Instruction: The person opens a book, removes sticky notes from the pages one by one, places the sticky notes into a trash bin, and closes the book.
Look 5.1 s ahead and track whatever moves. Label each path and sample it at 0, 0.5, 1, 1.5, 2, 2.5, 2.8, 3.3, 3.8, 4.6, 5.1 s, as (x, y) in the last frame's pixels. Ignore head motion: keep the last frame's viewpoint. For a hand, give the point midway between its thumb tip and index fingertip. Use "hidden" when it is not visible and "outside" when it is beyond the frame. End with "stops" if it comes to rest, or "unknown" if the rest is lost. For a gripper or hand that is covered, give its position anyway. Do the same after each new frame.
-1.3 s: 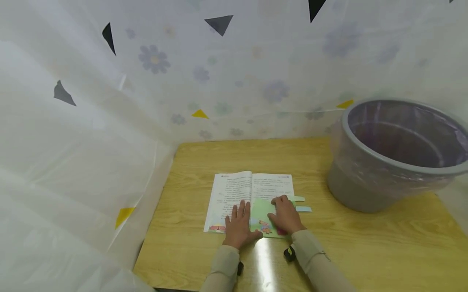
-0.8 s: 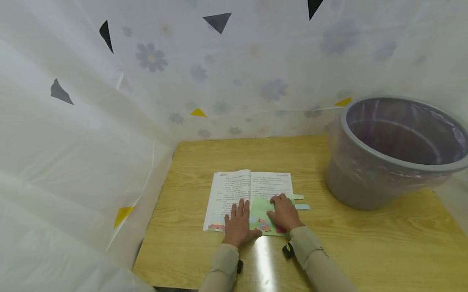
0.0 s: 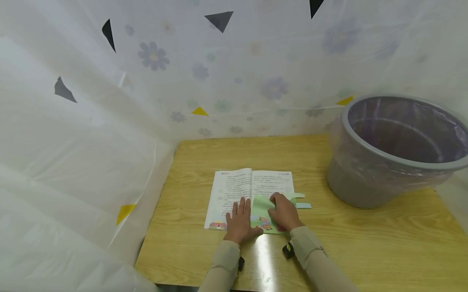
green square sticky note: (264, 206) (265, 205) (265, 204) (274, 185) (329, 155) (409, 133) (400, 136) (395, 141) hidden hidden hidden
right hand: (272, 206) (275, 203) (277, 203) (287, 185) (349, 159) (433, 139) (429, 139) (424, 141) (424, 142) (436, 150) (360, 173)

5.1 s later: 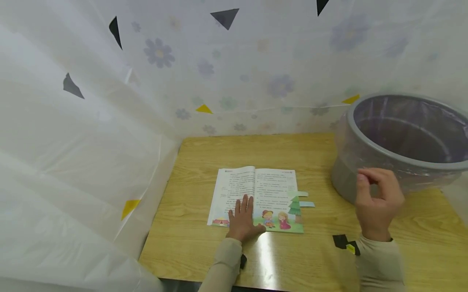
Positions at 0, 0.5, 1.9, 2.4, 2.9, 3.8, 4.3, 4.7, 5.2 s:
narrow pale green sticky tab: (300, 193) (300, 193) (300, 193) (297, 194) (300, 192) (299, 193) (302, 185) (319, 162) (388, 142)
right hand: (364, 172) (323, 180) (302, 193) (303, 192) (305, 192) (307, 192) (309, 184) (329, 165) (399, 152)

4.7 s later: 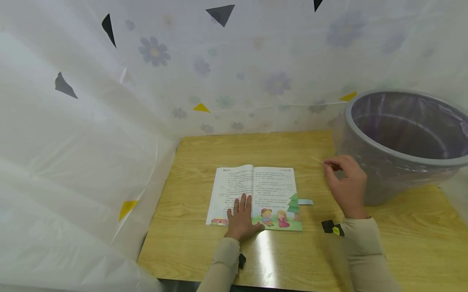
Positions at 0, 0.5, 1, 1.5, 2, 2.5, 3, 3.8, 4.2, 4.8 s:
narrow pale green sticky tab: (317, 160) (387, 139) (413, 141) (403, 148) (402, 154) hidden hidden hidden hidden hidden
right hand: (328, 163) (397, 148) (426, 149) (421, 148) (420, 147) (421, 148) (400, 167) (308, 200) (300, 202) (298, 204)

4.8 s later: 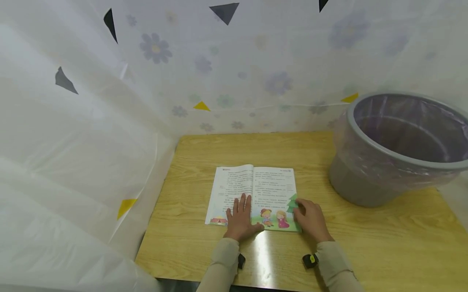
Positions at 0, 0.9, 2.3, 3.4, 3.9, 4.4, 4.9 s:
left hand: (258, 211) (259, 210) (255, 197) (243, 198) (250, 203) (260, 206) (260, 212)
right hand: (298, 204) (298, 202) (264, 203) (268, 223) stops

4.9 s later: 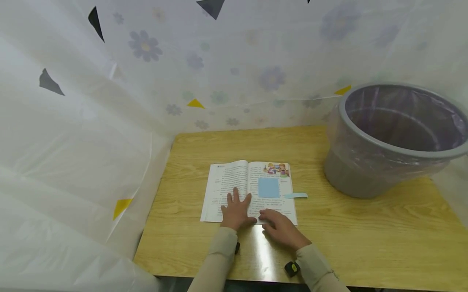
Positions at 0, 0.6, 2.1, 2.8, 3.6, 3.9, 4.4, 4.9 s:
blue square sticky note: (268, 187) (268, 187) (268, 187) (269, 188) (271, 185) (271, 180) (280, 168) (306, 156)
right hand: (263, 221) (269, 190) (275, 184) (279, 181) (280, 178) (283, 175) (295, 161) (329, 149)

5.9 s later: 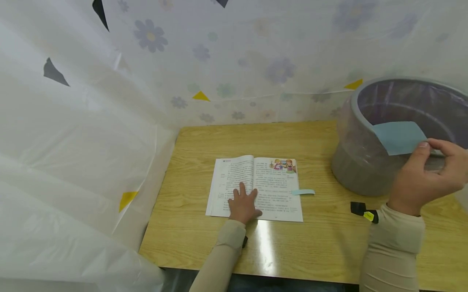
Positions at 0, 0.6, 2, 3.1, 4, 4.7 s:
blue square sticky note: (399, 137) (431, 134) (402, 141) hidden hidden hidden
right hand: (433, 139) outside (427, 137) unknown

